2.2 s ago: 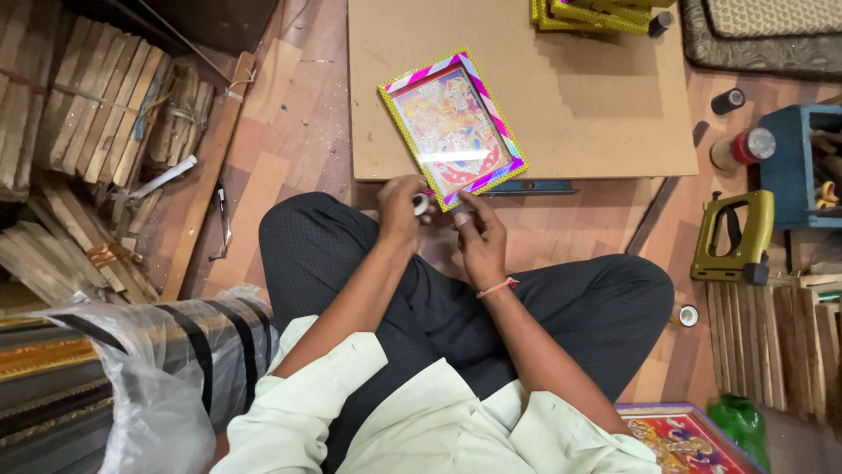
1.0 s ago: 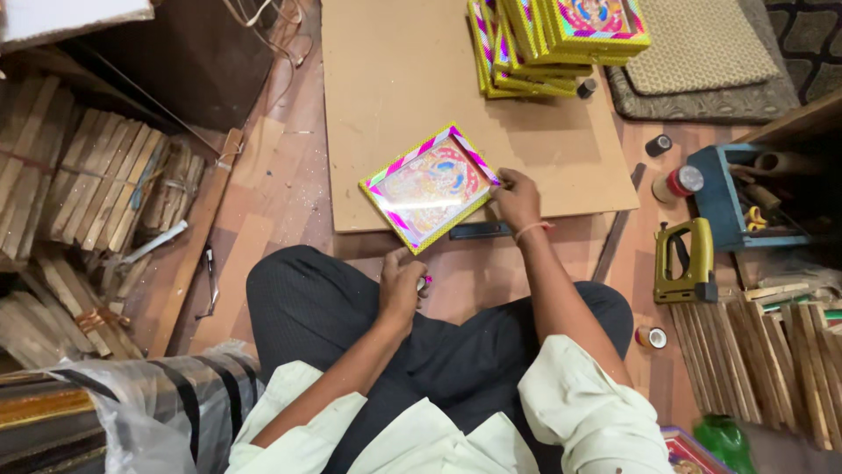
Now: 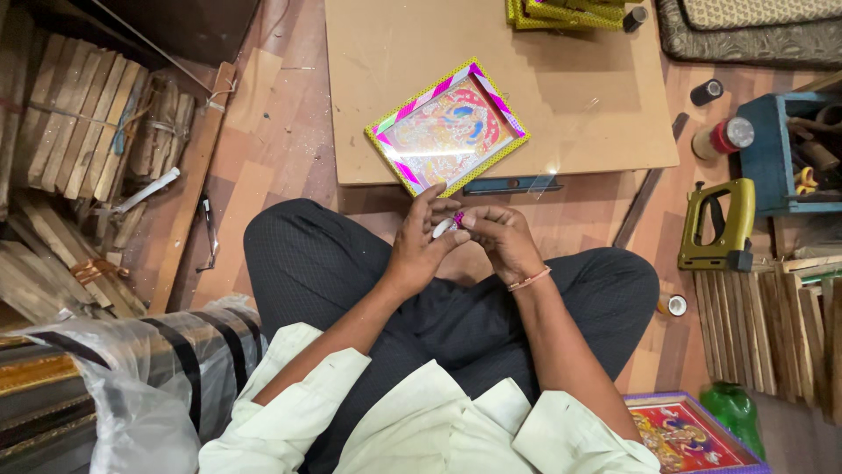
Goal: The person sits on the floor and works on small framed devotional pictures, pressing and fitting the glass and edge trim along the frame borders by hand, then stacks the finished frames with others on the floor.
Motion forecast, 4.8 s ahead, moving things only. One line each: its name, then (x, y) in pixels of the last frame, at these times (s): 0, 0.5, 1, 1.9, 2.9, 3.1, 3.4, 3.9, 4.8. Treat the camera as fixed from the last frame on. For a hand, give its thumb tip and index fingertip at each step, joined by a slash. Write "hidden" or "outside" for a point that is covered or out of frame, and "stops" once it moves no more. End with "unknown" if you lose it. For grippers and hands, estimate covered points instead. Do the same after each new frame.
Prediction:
small roll of shiny pink tape: (449, 225) (411, 211) hidden hidden hidden hidden hidden hidden hidden
left hand: (465, 235)/(443, 188) (439, 208)/(419, 217) (430, 206)/(416, 222) (429, 208)/(413, 210) (429, 209)/(416, 209) (429, 209)/(415, 209) (428, 210)/(415, 210) (430, 206)/(407, 197) (433, 194)/(413, 187)
right hand: (470, 218)/(463, 216) (509, 160)/(509, 159) (530, 142)/(530, 143) (528, 143)/(532, 143) (528, 138)/(535, 134) (527, 138)/(534, 135) (526, 139)/(533, 135) (476, 174)/(525, 148) (562, 170)/(570, 162)

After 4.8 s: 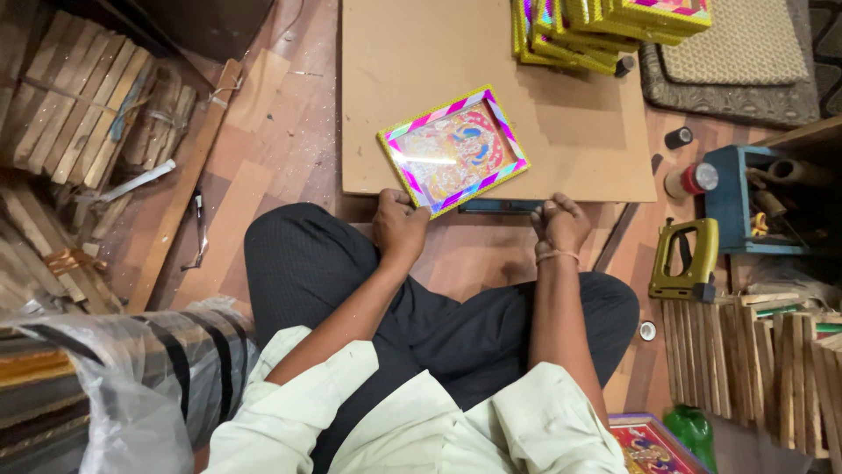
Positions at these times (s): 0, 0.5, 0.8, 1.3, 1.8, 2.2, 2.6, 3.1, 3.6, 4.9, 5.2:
yellow picture frame with pink striped trim: (453, 150) (456, 150) (455, 150) (455, 149) (453, 150) (454, 150) (454, 150) (448, 146) (421, 154) outside hidden
small roll of shiny pink tape: hidden hidden hidden hidden hidden (410, 222) (403, 223) (402, 216) (352, 212) (378, 216) (348, 227)
left hand: (426, 208)/(406, 200) (417, 204)/(409, 198) (417, 205)/(410, 198) (416, 206)/(409, 197) (416, 206)/(410, 197) (412, 206)/(408, 201) (408, 193)/(407, 200) (417, 193)/(411, 201) (370, 189)/(363, 196) (382, 188)/(393, 193) (350, 201)/(362, 205)
right hand: (548, 196)/(555, 189) (440, 219)/(440, 192) (436, 222)/(437, 195) (435, 222)/(436, 195) (433, 223)/(434, 197) (434, 225)/(435, 200) (456, 212)/(460, 192) (524, 158)/(538, 148) (484, 149)/(474, 161) (622, 66)/(618, 73) (604, 331)/(642, 328)

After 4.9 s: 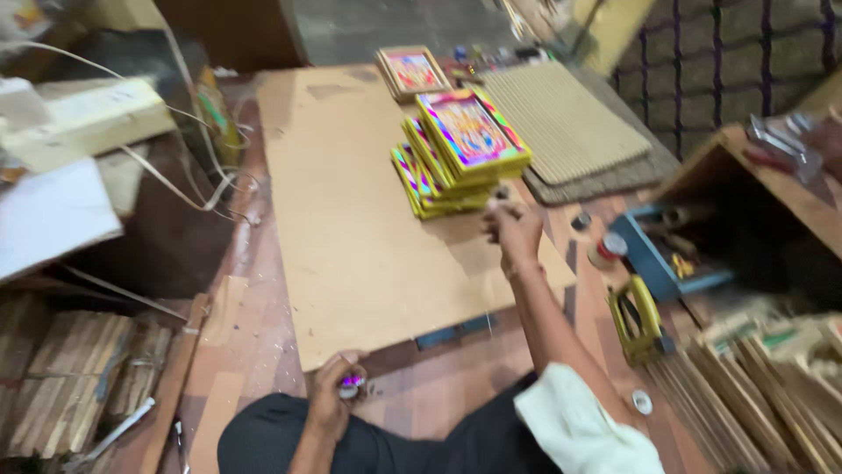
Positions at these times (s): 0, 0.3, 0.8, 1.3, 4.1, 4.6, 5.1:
small roll of shiny pink tape: (350, 384) (324, 405) hidden hidden hidden hidden (337, 396)
left hand: (346, 357)/(358, 358) (320, 380)/(332, 379) unknown
right hand: (491, 204)/(492, 209) (589, 424)/(621, 407) outside outside outside outside outside

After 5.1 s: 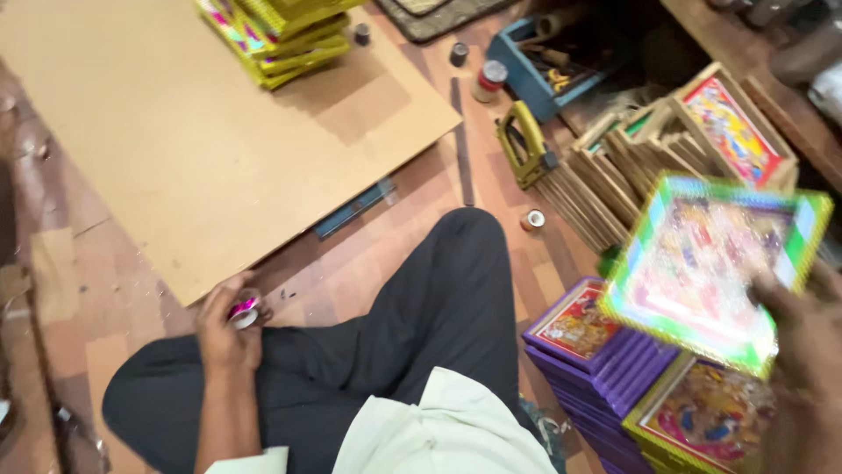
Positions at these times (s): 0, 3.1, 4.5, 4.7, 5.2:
small roll of shiny pink tape: (243, 312) hidden (289, 323) (292, 323) (293, 308)
yellow picture frame with green striped trim: (714, 270) (394, 105) stops
yellow frame with red-bordered picture: (704, 415) (717, 394) (273, 194) (265, 191) (249, 193)
small stack of yellow picture frames: hidden (724, 469) (266, 213) (261, 210) (258, 206)
right hand: (751, 283)/(767, 260) (764, 394)/(834, 392) (297, 212)/(305, 197) (291, 212)/(302, 195) (335, 271)/(318, 269)

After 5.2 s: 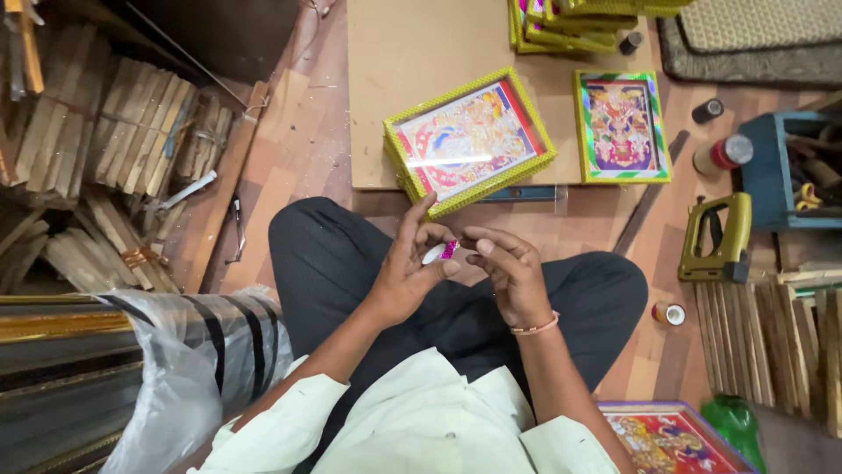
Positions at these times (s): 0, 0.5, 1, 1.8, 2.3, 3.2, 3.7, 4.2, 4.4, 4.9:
small roll of shiny pink tape: (439, 253) (444, 254) (453, 241) (411, 213) (411, 216) (413, 216) stops
left hand: (455, 269)/(430, 197) (460, 267)/(451, 206) (459, 252)/(446, 252) (435, 208)/(418, 201) (437, 210)/(426, 195) (434, 210)/(427, 194) (434, 212)/(425, 198) (432, 209)/(424, 196) stops
right hand: (487, 245)/(472, 233) (468, 248)/(459, 239) (469, 239)/(465, 232) (551, 159)/(552, 160) (549, 159)/(565, 150) (548, 157)/(555, 150) (485, 190)/(545, 180) (540, 154)/(559, 150) (572, 170)/(582, 177) (565, 193)/(568, 180)

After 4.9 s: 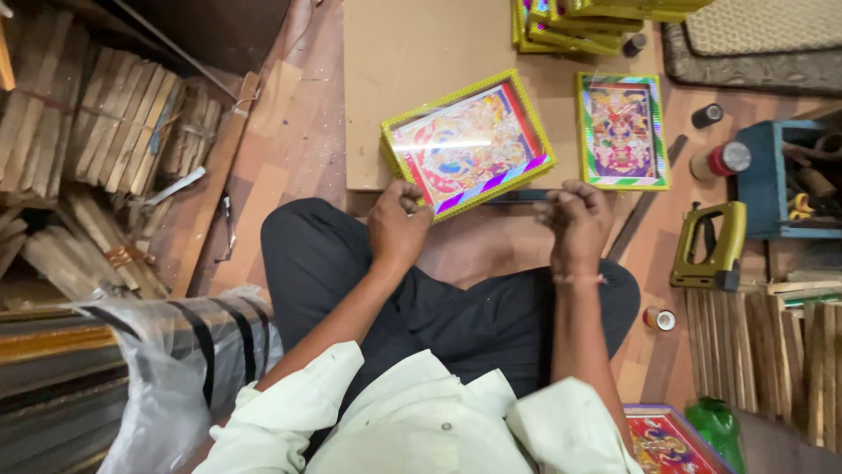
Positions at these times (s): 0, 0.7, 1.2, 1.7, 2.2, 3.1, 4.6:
small roll of shiny pink tape: (413, 218) (415, 224) (383, 202) (401, 236) (419, 271) (436, 258) (420, 237)
yellow frame with red-bordered picture: (468, 144) (469, 144) (468, 146) (467, 146) (441, 148) stops
small shiny cutting blade: hidden (438, 222) (554, 187) (547, 198) (547, 198) (547, 198) hidden
left hand: (425, 208)/(416, 195) (417, 209)/(417, 201) (381, 171)/(387, 172) (397, 139)/(380, 129) (424, 250)/(417, 231) (452, 267)/(443, 216) (446, 227)/(424, 224)
right hand: (563, 198)/(565, 184) (442, 228)/(443, 201) (537, 212)/(553, 192) (515, 214)/(524, 201) (510, 191)/(511, 175) (464, 249)/(458, 247) (520, 183)/(524, 182)

